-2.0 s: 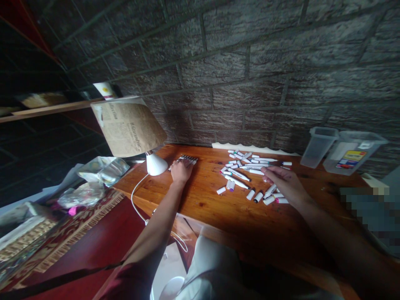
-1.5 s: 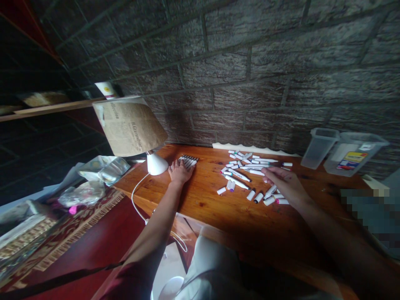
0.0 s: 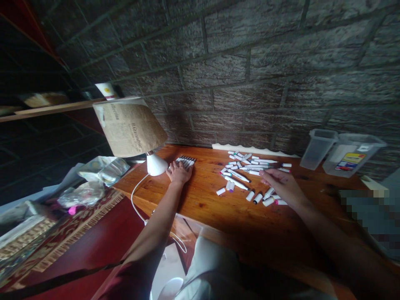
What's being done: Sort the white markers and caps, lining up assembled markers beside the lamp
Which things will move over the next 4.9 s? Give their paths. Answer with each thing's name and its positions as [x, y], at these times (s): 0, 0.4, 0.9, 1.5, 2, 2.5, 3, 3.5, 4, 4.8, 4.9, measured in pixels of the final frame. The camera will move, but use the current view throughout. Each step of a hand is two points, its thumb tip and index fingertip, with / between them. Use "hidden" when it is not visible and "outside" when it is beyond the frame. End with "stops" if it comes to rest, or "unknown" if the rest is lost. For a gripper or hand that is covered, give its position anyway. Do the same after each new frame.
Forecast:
white marker: [236, 182] [236, 182] [237, 182] [249, 171] [240, 165] [224, 162] [206, 168] [201, 167] [195, 165] stops
left hand: [192, 165]/[180, 161] [213, 165]/[209, 157] [225, 161]/[226, 160] [236, 174]/[232, 180] [240, 172]/[241, 170] [226, 158]/[228, 164] [208, 167]/[204, 169] [203, 167]/[200, 169] [195, 166]/[194, 166] [192, 166]/[190, 164] [191, 166]/[190, 164]
right hand: [261, 172]/[260, 176] [261, 173]/[259, 176] [246, 186]/[244, 185] [258, 172]/[255, 170] [254, 174]/[251, 171] [258, 172]/[255, 176] [257, 176]/[256, 181] [257, 180]/[257, 186] stops

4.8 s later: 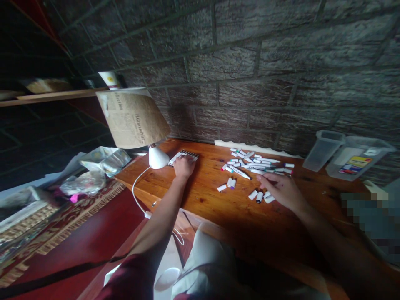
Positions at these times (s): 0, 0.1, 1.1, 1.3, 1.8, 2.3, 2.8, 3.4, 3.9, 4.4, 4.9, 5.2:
white marker: [241, 172] [241, 172] [241, 172] [241, 172] [241, 174] [247, 160] [229, 169] [208, 164] [199, 161] [196, 160] stops
left hand: [193, 161]/[191, 159] [192, 161]/[191, 159] [205, 160]/[203, 160] [222, 169]/[222, 170] [221, 168]/[220, 170] [227, 173]/[229, 169] [228, 167]/[232, 170] [213, 164]/[207, 164] [199, 160]/[199, 158] [196, 161]/[193, 161] stops
right hand: [260, 177]/[259, 184] [259, 178]/[259, 185] [257, 179]/[256, 181] [248, 180]/[245, 176] [250, 180]/[250, 180] [256, 170]/[258, 166] [243, 181]/[244, 176] [264, 171]/[265, 173] [263, 173]/[264, 175] stops

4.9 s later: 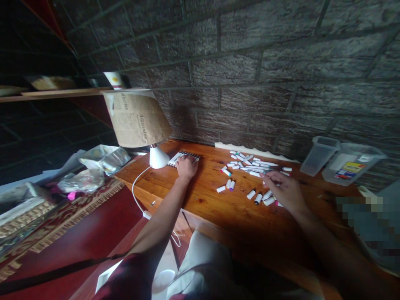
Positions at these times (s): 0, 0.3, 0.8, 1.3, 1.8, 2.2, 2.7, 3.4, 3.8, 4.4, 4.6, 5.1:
left hand: [197, 162]/[195, 160] [196, 162]/[195, 161] [196, 162]/[195, 161] [195, 162]/[195, 160] [194, 165]/[193, 159] [194, 165]/[192, 157] [194, 165]/[191, 158] [194, 155]/[181, 154] [188, 153]/[179, 155] stops

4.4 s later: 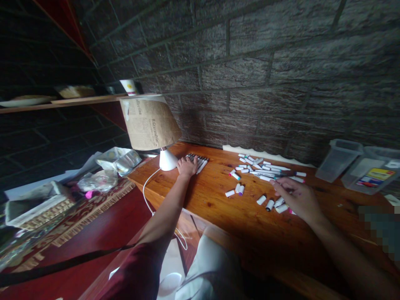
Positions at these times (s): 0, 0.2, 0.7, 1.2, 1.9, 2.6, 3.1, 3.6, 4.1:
left hand: [197, 156]/[188, 158] [196, 156]/[188, 158] [198, 157]/[188, 158] [206, 163]/[194, 159] [205, 163]/[192, 158] [197, 159]/[188, 158] [198, 156]/[191, 156] [218, 165]/[216, 170] [219, 166]/[218, 169]
right hand: [273, 183]/[273, 187] [273, 183]/[273, 186] [272, 183]/[273, 187] [272, 183]/[272, 187] [272, 184]/[271, 187] [272, 184]/[271, 187] [272, 183]/[271, 186] [279, 182]/[277, 178] [275, 184]/[272, 184]

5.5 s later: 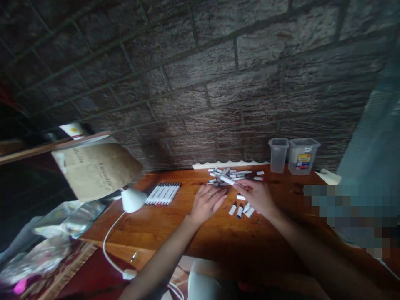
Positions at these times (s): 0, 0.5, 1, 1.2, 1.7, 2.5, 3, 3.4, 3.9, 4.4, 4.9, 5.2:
white marker: [227, 180] [218, 190] [187, 189] [186, 192] [181, 192] [179, 190] [178, 191] [178, 190] hidden hidden hidden hidden
left hand: [224, 198]/[227, 193] [218, 191]/[223, 191] [189, 189]/[186, 190] [189, 192]/[186, 193] [181, 192]/[178, 193] [181, 193]/[180, 194] [178, 192]/[176, 190] [177, 192]/[176, 192] [176, 193]/[177, 193] [176, 192]/[176, 192] stops
right hand: [235, 186]/[233, 184] [226, 200]/[222, 195] [231, 195]/[231, 200] [232, 193]/[232, 198] [232, 193]/[234, 199] [232, 194]/[234, 202] [232, 195]/[235, 203] [231, 195]/[235, 203] [237, 192]/[236, 190] [240, 188]/[238, 183] [247, 186]/[244, 184] [243, 190]/[239, 188]

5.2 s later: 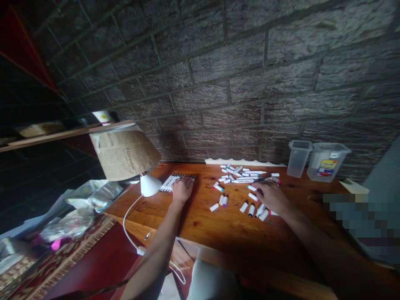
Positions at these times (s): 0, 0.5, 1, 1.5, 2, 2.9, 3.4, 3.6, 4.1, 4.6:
white marker: [243, 181] [243, 181] [251, 182] [250, 185] [250, 186] [248, 188] [242, 186] [231, 189] [213, 175] [200, 181]
white marker: hidden hidden [244, 184] [241, 188] [243, 192] stops
left hand: [192, 182]/[190, 180] [192, 181]/[191, 180] [193, 181]/[193, 180] [194, 180]/[195, 180] [197, 180]/[197, 181] [201, 181]/[201, 182] [210, 184]/[210, 180] [222, 195]/[223, 187] [207, 181]/[205, 180] [197, 182]/[195, 181]
right hand: [257, 190]/[252, 187] [248, 182]/[246, 179] [251, 187]/[251, 183] [251, 191]/[250, 189] [253, 191]/[247, 186] [251, 192]/[244, 189] [245, 188]/[239, 188] [236, 193]/[229, 190] [243, 189]/[241, 174] [247, 192]/[244, 182]

